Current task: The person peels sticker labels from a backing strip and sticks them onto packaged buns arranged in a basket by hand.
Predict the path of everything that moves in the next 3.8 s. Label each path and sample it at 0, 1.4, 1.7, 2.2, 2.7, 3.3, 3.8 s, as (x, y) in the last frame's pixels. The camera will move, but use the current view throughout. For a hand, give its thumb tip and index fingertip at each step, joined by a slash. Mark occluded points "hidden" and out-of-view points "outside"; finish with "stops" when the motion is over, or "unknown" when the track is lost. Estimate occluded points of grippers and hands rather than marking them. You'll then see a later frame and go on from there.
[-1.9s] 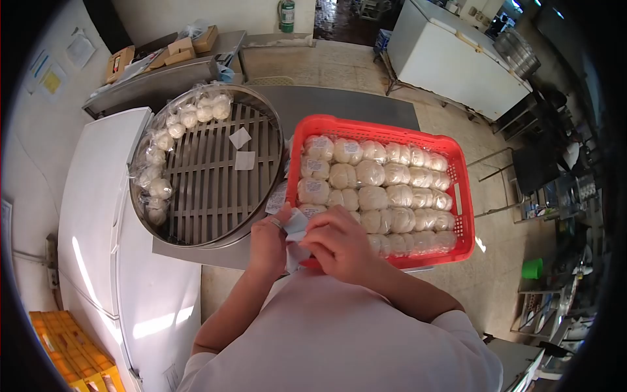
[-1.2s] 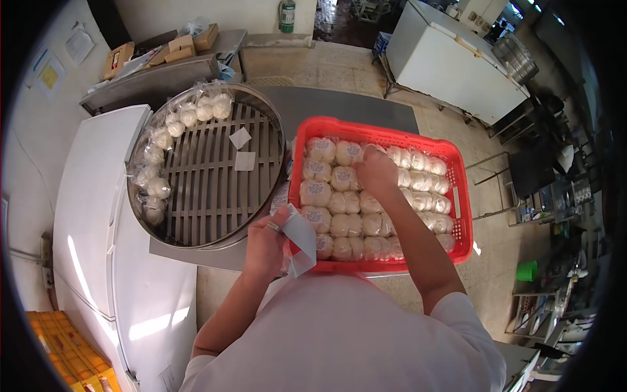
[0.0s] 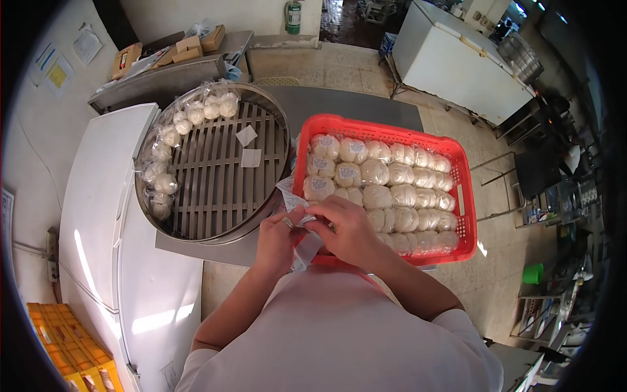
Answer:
printed sticker label: (307, 220) hidden hidden hidden (347, 195) stops
printed sticker label: hidden hidden (307, 212) (335, 206) (348, 217) stops
left hand: (297, 208)/(310, 213) (310, 221)/(319, 214) (298, 207)/(311, 205) (282, 194)/(293, 188) (286, 198)/(297, 197) (300, 205)/(309, 209) (319, 225)/(325, 220)
right hand: (310, 225)/(310, 212) (312, 212)/(314, 201) (312, 218)/(311, 207) (346, 205)/(349, 204) (360, 205)/(369, 204) (346, 215)/(347, 204) (322, 219)/(320, 206)

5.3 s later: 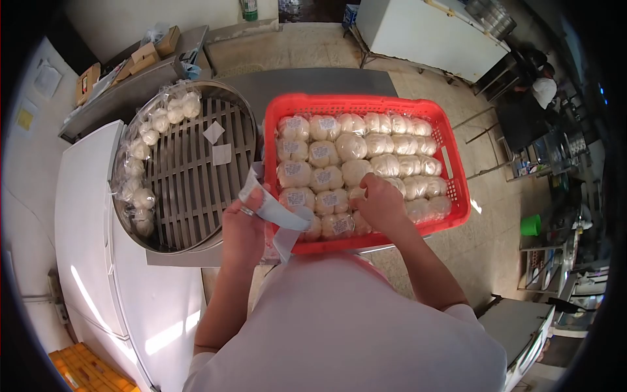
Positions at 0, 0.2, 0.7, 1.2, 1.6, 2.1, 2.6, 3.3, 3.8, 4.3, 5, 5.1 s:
label backing strip: (275, 212) (294, 215) (290, 209) (292, 206) (296, 200) (297, 201) (299, 201) (304, 198) (302, 197) (309, 195) (309, 193) (312, 197)
printed sticker label: hidden hidden hidden (301, 213) (305, 207) (334, 141) (355, 123) stops
left hand: (255, 189)/(267, 183) (288, 201)/(297, 201) (283, 201)/(299, 201) (286, 204)/(298, 200) (293, 197)/(305, 196) (288, 185)/(298, 183) (295, 191)/(304, 191) (307, 197)/(312, 192) (296, 188)/(309, 184) (303, 187)/(314, 186) (305, 199)/(313, 184) (308, 198)/(315, 183)
right hand: (354, 199)/(365, 189) (320, 208)/(322, 191) (300, 216)/(302, 204) (305, 213)/(308, 206) (307, 213)/(310, 202) (343, 139)/(344, 137) (366, 113)/(372, 109) (312, 189)/(309, 179) (319, 203)/(315, 191) (320, 200)/(320, 189) (324, 197)/(320, 189) (326, 200)/(320, 193)

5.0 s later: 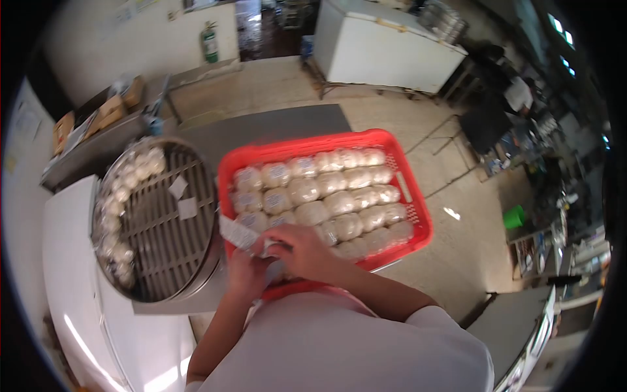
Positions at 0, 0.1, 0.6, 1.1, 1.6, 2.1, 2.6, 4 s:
printed sticker label: (267, 245) (268, 248) (265, 256) (303, 186) (299, 190) (298, 191) (305, 189) (305, 189)
left hand: (258, 250)/(264, 235) (261, 248)/(267, 234) (259, 242)/(267, 236) (252, 238)/(258, 233) (249, 239)/(255, 233) (249, 240)/(255, 229) (258, 236)/(266, 239) (245, 235)/(251, 238)
right hand: (271, 249)/(265, 242) (273, 251)/(266, 246) (273, 266)/(271, 266) (303, 184)/(312, 177) (291, 194)/(312, 188) (292, 194)/(310, 179) (267, 242)/(267, 229) (333, 198)/(334, 197)

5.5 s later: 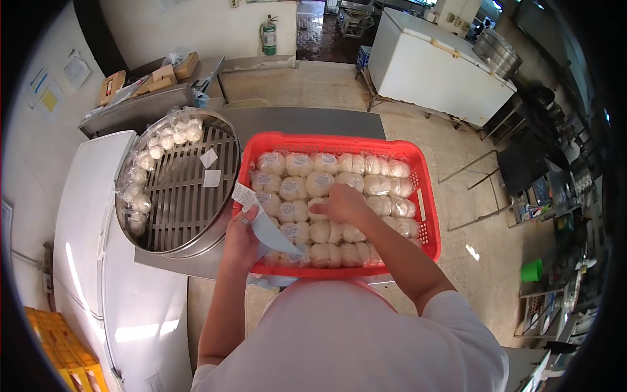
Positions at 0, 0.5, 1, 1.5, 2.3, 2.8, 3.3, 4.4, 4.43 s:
label backing strip: (264, 225) (262, 217) (256, 216) (260, 220) (263, 218) (264, 218) (254, 215) (264, 223) (264, 225)
printed sticker label: hidden hidden (262, 216) (266, 222) (326, 230) hidden hidden hidden hidden
printed sticker label: hidden hidden hidden hidden hidden hidden (259, 219) (268, 232) (266, 239)
left hand: (254, 205)/(262, 205) (257, 209)/(264, 208) (252, 209)/(263, 206) (256, 215)/(268, 209) (250, 207)/(256, 206) (271, 220)/(274, 217) (253, 212)/(264, 205) (263, 215)/(270, 209) (261, 214)/(268, 207)
right hand: (312, 210)/(334, 205) (266, 216)/(265, 201) (261, 217)/(256, 204) (266, 224)/(264, 220) (331, 223)/(342, 214) (273, 209)/(276, 202) (262, 220)/(258, 212) (272, 241)/(273, 238) (275, 241)/(278, 238)

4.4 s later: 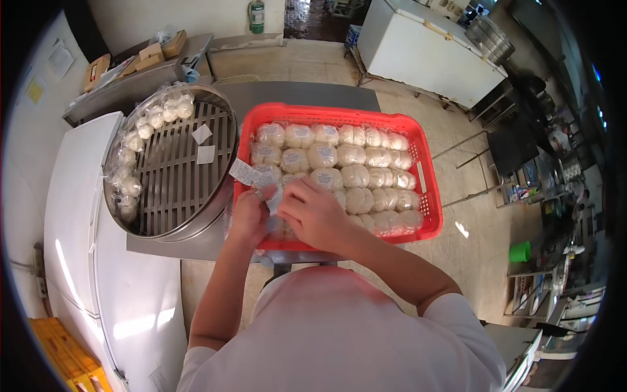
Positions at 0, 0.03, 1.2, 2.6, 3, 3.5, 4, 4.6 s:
label backing strip: (272, 194) (273, 196) (317, 216) (311, 204) (321, 195) (331, 191) (306, 186) (311, 193)
printed sticker label: (278, 203) (279, 209) hidden (334, 225) stops
printed sticker label: hidden hidden (316, 209) (357, 133) stops
printed sticker label: hidden hidden hidden hidden hidden (331, 200) (361, 146) (354, 149)
left hand: (269, 187)/(276, 180) (267, 185)/(274, 178) (303, 198)/(313, 202) (301, 199)/(305, 213) (323, 197)/(326, 195) (319, 189)/(327, 192) (283, 172)/(293, 170) (302, 177)/(306, 185)
right hand: (284, 212)/(286, 209) (289, 211)/(292, 208) (321, 217)/(322, 208) (364, 127)/(372, 124) (328, 197)/(329, 183) (341, 203)/(342, 194) (367, 146)/(368, 145) (354, 149)/(360, 141)

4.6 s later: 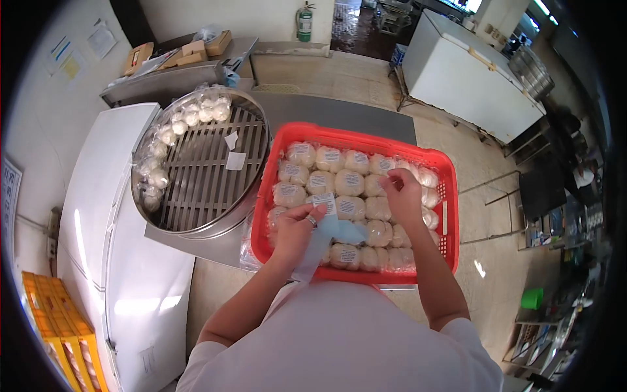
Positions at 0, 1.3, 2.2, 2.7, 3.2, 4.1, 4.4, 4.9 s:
label backing strip: (328, 223) (328, 236) (331, 232) (323, 241) (324, 230) (334, 233) (327, 240) (323, 231)
printed sticker label: hidden (337, 230) (369, 217) (383, 210) stops
printed sticker label: hidden hidden hidden (327, 225) (326, 248) hidden hidden (385, 234)
printed sticker label: hidden hidden hidden hidden hidden hidden (329, 223) (326, 245)
left hand: (322, 206)/(325, 215) (323, 210)/(330, 208) (327, 214)/(329, 217) (320, 210)/(330, 210) (313, 204)/(319, 202) (328, 214)/(333, 214) (320, 212)/(332, 211) (307, 202)/(318, 200)
right hand: (380, 183)/(388, 175) (337, 248)/(336, 246) (359, 210)/(364, 198) (332, 233)/(332, 220) (336, 251)/(333, 248) (342, 225)/(349, 207) (331, 230)/(334, 217) (335, 252)/(332, 248)

